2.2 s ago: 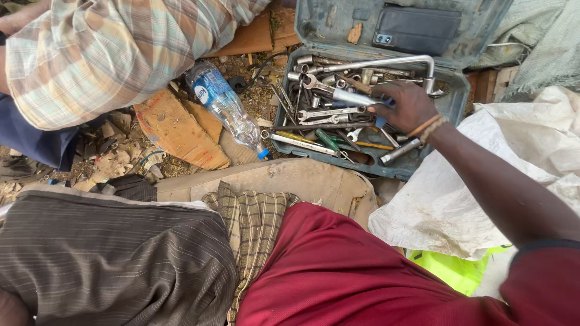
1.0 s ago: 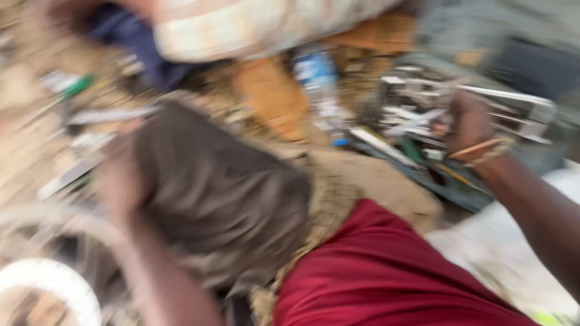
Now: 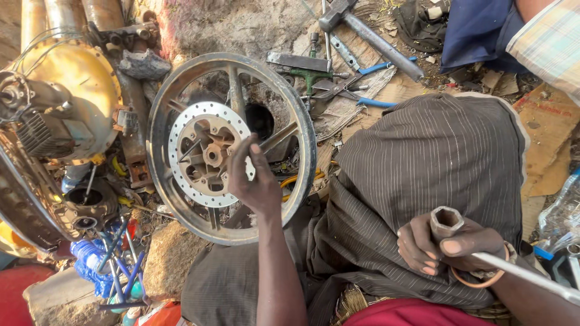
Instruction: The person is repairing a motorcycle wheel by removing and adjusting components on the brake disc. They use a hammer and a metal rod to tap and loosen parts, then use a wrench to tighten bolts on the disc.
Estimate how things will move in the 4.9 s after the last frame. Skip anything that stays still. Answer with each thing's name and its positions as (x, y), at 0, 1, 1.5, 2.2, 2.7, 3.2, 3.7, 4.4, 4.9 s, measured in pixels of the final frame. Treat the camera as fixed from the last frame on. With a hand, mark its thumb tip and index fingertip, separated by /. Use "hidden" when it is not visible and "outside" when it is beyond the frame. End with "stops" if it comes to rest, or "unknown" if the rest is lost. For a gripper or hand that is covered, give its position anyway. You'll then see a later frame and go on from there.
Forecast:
T-shaped metal socket wrench: (494, 261) (306, 261) (290, 235) (298, 193) (237, 114) (226, 113) (217, 108) (237, 100) (218, 105)
thin dark Allen key: (190, 149) (190, 149) (190, 149) (190, 149) (207, 136) (200, 138) (195, 143) (200, 143) (204, 142)
left hand: (257, 147)/(256, 140) (308, 262)/(309, 233) (283, 233)/(298, 207) (311, 219)/(320, 218) (211, 143)/(201, 132) (206, 141)/(200, 133) (206, 141)/(198, 134) (217, 140)/(177, 142) (216, 143)/(179, 142)
right hand: (451, 243)/(443, 255) (347, 70)/(344, 57) (393, 65)/(397, 45) (303, 196)/(297, 167) (243, 84)/(248, 69) (226, 78)/(233, 68) (212, 72)/(218, 63) (222, 70)/(231, 61) (199, 73)/(207, 61)

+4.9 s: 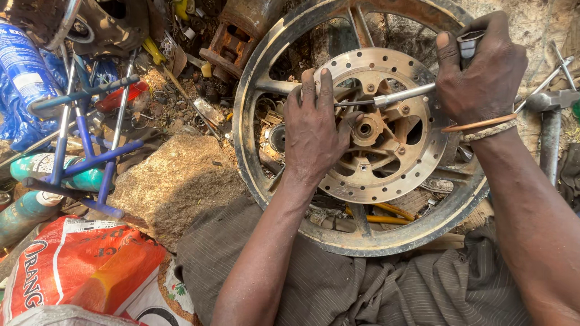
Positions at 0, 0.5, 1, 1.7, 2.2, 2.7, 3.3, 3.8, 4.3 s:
T-shaped metal socket wrench: (420, 91) (416, 66) (418, 67) (414, 80) (467, 61) (523, 41) (521, 108) (526, 110) (526, 110)
motorcycle wheel with brake disc: (364, 128) (377, 105) (363, 104) (362, 121) (367, 130) (370, 134) (370, 134) (364, 133) (369, 134)
thin dark Allen key: (352, 103) (350, 86) (354, 88) (355, 92) (358, 86) (361, 80) (346, 70) (325, 101) hidden
left hand: (358, 115)/(323, 73) (368, 95)/(333, 62) (466, 185)/(454, 157) (446, 236)/(430, 195) (420, 245)/(416, 223) (393, 171)/(387, 166) (329, 112)/(351, 87) (303, 134)/(317, 89) (368, 88)/(366, 91)
right hand: (442, 38)/(471, 39) (444, 8)/(465, 10) (441, 10)/(465, 5) outside/(473, 16) unknown

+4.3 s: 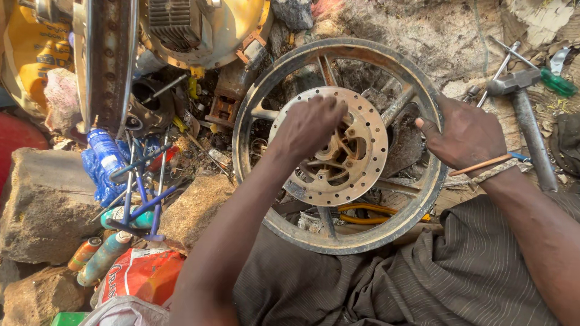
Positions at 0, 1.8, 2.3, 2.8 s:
left hand: (324, 111)/(324, 113) (318, 123)/(312, 108) unknown

